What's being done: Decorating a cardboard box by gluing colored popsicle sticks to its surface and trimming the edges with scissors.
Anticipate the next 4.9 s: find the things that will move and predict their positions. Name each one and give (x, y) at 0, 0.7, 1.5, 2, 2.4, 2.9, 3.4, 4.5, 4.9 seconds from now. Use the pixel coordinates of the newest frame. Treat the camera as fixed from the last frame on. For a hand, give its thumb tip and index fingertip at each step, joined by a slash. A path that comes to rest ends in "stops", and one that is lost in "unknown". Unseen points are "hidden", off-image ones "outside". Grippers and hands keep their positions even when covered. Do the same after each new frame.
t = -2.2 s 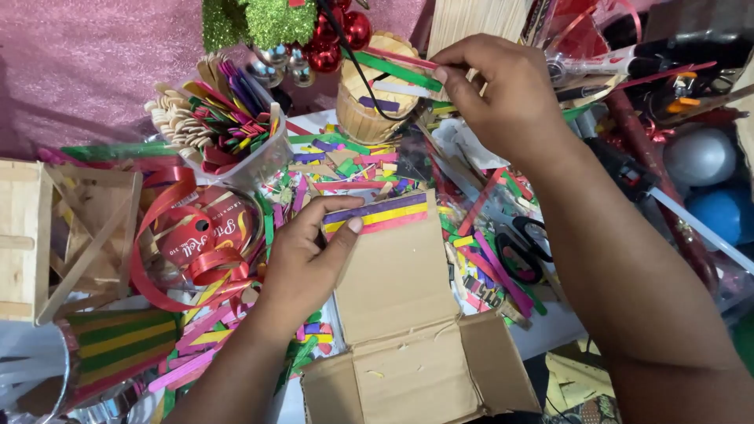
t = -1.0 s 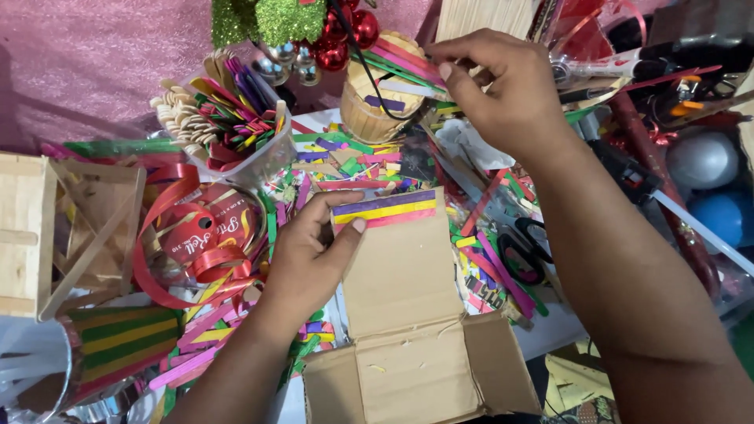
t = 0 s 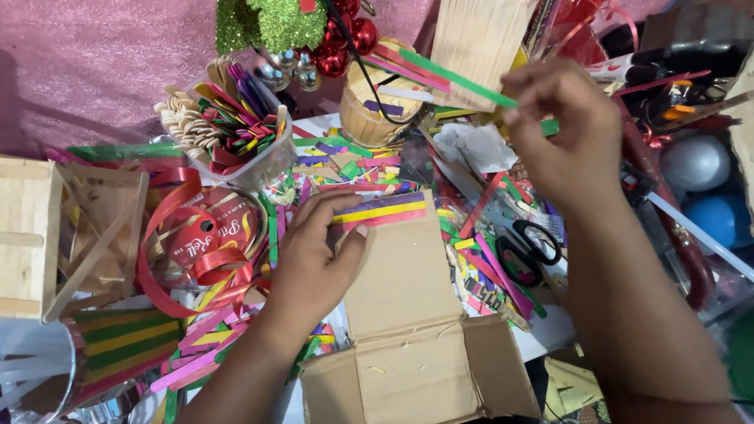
green popsicle stick: (457, 79) (392, 224) (411, 214) (396, 187) (381, 180) (395, 191) (395, 190) (399, 193) (401, 194)
black hot glue gun: (634, 181) (634, 181) (628, 182) (550, 211) (487, 180) (504, 181) (459, 212) (471, 199) (482, 190)
left hand: (359, 227)/(358, 201) (365, 229)/(373, 221) (372, 231)/(365, 227) (375, 234)/(366, 231) (368, 233)/(363, 215) (373, 234)/(366, 225) (378, 237)/(368, 227) (379, 240)/(372, 231) (381, 240)/(373, 233)
right hand: (509, 109)/(521, 119) (561, 243)/(559, 237) (597, 211)/(608, 227) (541, 248)/(529, 231) (473, 213)/(459, 201) (487, 221)/(465, 209) (455, 239)/(445, 231) (462, 224)/(455, 220) (475, 215)/(464, 220)

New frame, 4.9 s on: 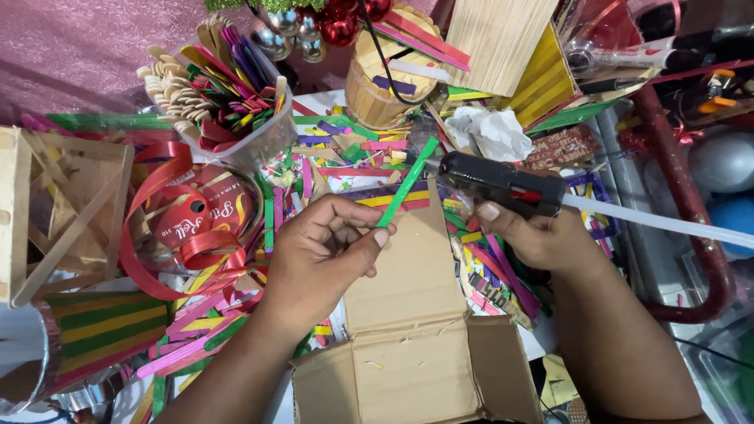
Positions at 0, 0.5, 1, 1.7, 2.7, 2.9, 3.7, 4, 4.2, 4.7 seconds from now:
green popsicle stick: (408, 183) (406, 184) (368, 180) (395, 211) (379, 217) stops
black hot glue gun: (501, 184) (509, 172) (525, 195) (520, 186) (483, 225) (479, 226) (479, 228) (481, 225) (484, 223) (487, 218)
left hand: (384, 232)/(375, 224) (384, 231)/(375, 224) (385, 220)/(374, 221) (401, 245)/(397, 208) (373, 241)/(361, 213) (379, 243)/(368, 216) (380, 246)/(369, 220) (379, 246)/(368, 219) (379, 246)/(365, 221) (375, 244)/(362, 221)
right hand: (486, 209)/(473, 213) (492, 194)/(489, 204) (481, 221)/(465, 203) (459, 219)/(456, 209) (468, 250)/(454, 247) (463, 249)/(457, 252) (462, 254)/(446, 238) (462, 250)/(459, 249) (465, 246)/(458, 244) (467, 242)/(457, 240)

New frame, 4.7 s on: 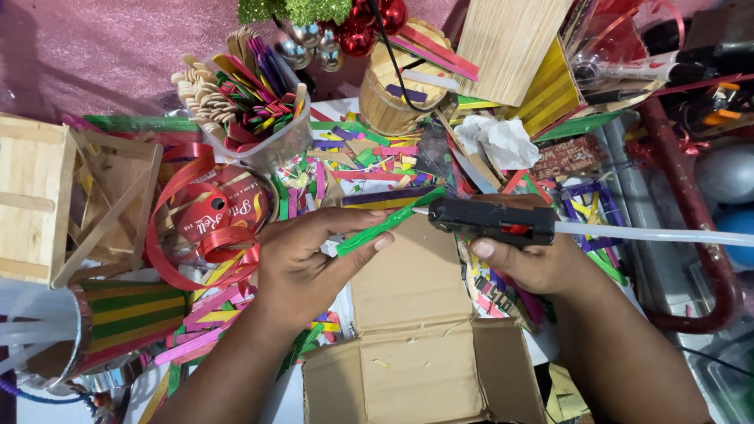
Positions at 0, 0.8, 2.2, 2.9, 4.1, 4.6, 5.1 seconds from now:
green popsicle stick: (391, 220) (385, 221) (381, 217) (412, 205) (611, 236) (430, 153) (373, 200)
black hot glue gun: (492, 220) (499, 214) (505, 212) (452, 235) (452, 256) (500, 190) (509, 206)
left hand: (385, 242)/(373, 219) (379, 242)/(364, 219) (373, 237)/(359, 217) (390, 216)/(389, 190) (616, 231)/(576, 220) (414, 159)/(411, 152) (360, 208)/(336, 212)
right hand: (473, 242)/(463, 241) (482, 237)/(465, 223) (492, 242)/(468, 209) (456, 251)/(448, 231) (461, 275)/(449, 256) (496, 213)/(492, 228) (502, 230)/(489, 216)

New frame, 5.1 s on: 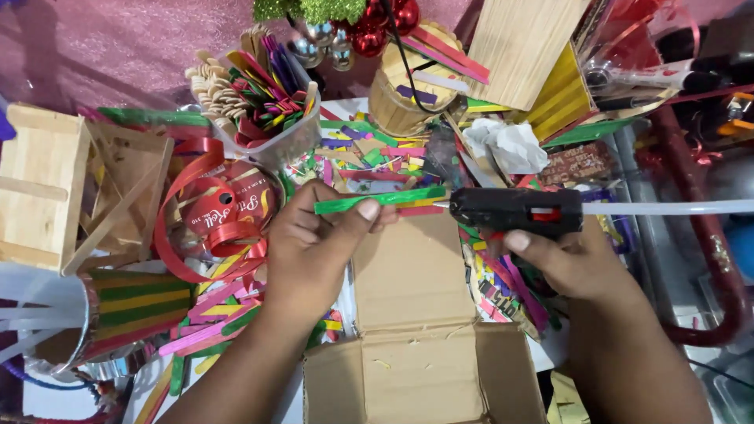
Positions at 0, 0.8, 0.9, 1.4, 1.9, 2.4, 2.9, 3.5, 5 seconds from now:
green popsicle stick: (381, 200) (383, 211) (382, 211) (379, 208) (377, 205) (372, 203) (402, 218) (416, 221) (450, 211)
black hot glue gun: (516, 211) (504, 214) (505, 214) (508, 210) (511, 207) (515, 204) (550, 189) (554, 208) (593, 181)
left hand: (367, 207)/(343, 211) (378, 217)/(359, 219) (377, 217)/(360, 218) (371, 215)/(351, 219) (366, 214)/(346, 216) (361, 211)/(338, 212) (383, 221)/(360, 221) (399, 232)/(387, 228) (346, 209)/(352, 199)
right hand: (508, 235)/(495, 220) (497, 237)/(487, 223) (498, 236)/(485, 221) (498, 231)/(483, 227) (500, 226)/(481, 223) (503, 219)/(484, 205) (500, 218)/(491, 181) (484, 231)/(478, 207) (518, 213)/(529, 194)

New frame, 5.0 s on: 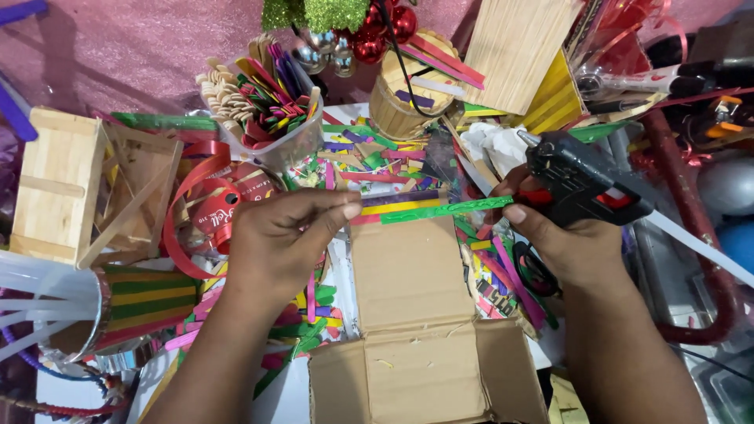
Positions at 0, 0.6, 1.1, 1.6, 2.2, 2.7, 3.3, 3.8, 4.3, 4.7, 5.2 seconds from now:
green popsicle stick: (447, 210) (445, 214) (435, 214) (422, 202) (427, 208) (425, 208) (426, 209) (421, 209) (416, 207) (408, 196) (414, 209)
black hot glue gun: (583, 180) (582, 183) (572, 191) (493, 239) (492, 236) (497, 232) (493, 236) (498, 233) (493, 233) (593, 203) (659, 188)
left hand: (346, 208)/(353, 198) (375, 250)/(373, 177) (388, 236)/(387, 214) (387, 234)/(376, 210) (392, 241)/(385, 214) (392, 239)/(382, 216) (395, 241)/(385, 221) (389, 239)/(382, 217) (384, 236)/(366, 213) (361, 223)/(353, 198) (371, 232)/(359, 209)
right hand: (512, 212)/(522, 193) (511, 214)/(523, 195) (504, 215)/(500, 188) (470, 265)/(465, 252) (471, 256)/(471, 247) (474, 254)/(470, 247) (472, 258)/(475, 251) (475, 252)/(475, 252) (473, 252)/(475, 245) (588, 230)/(592, 198) (646, 206)/(659, 207)

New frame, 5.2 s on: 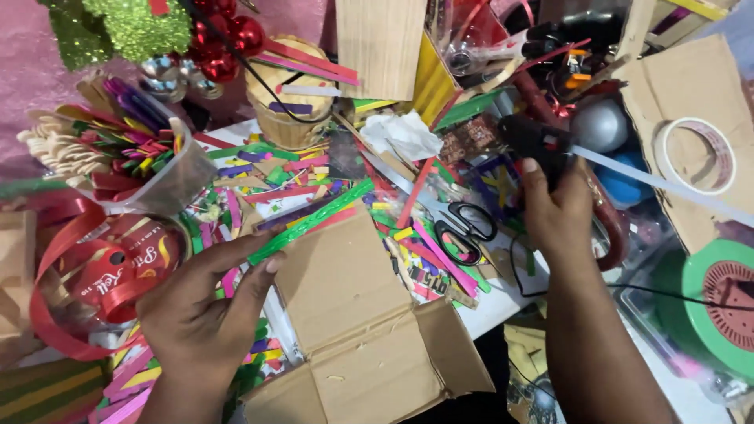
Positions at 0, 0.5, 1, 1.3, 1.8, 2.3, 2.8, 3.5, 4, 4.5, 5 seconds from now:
green popsicle stick: (311, 221) (314, 223) (330, 239) (336, 237) (347, 263) (317, 220) (307, 243) stops
black hot glue gun: (537, 144) (530, 148) (526, 154) stops
left hand: (272, 257)/(251, 237) (275, 256)/(259, 237) (296, 273)/(277, 257) (290, 268)/(278, 251) (298, 287)/(297, 271) (219, 243)/(233, 205) (238, 250)/(256, 212) (256, 253)/(261, 215) (270, 252)/(262, 212) (266, 252)/(266, 213) (270, 249)/(268, 213)
right hand: (532, 161)/(544, 160) (521, 166)/(530, 178) (508, 217)/(533, 194) (454, 249)/(464, 222) (389, 233)/(384, 247) (373, 230)/(356, 216) (360, 242)/(339, 228) (353, 241)/(335, 230) (349, 236)/(338, 225) (344, 235)/(334, 224) (351, 234)/(342, 224)

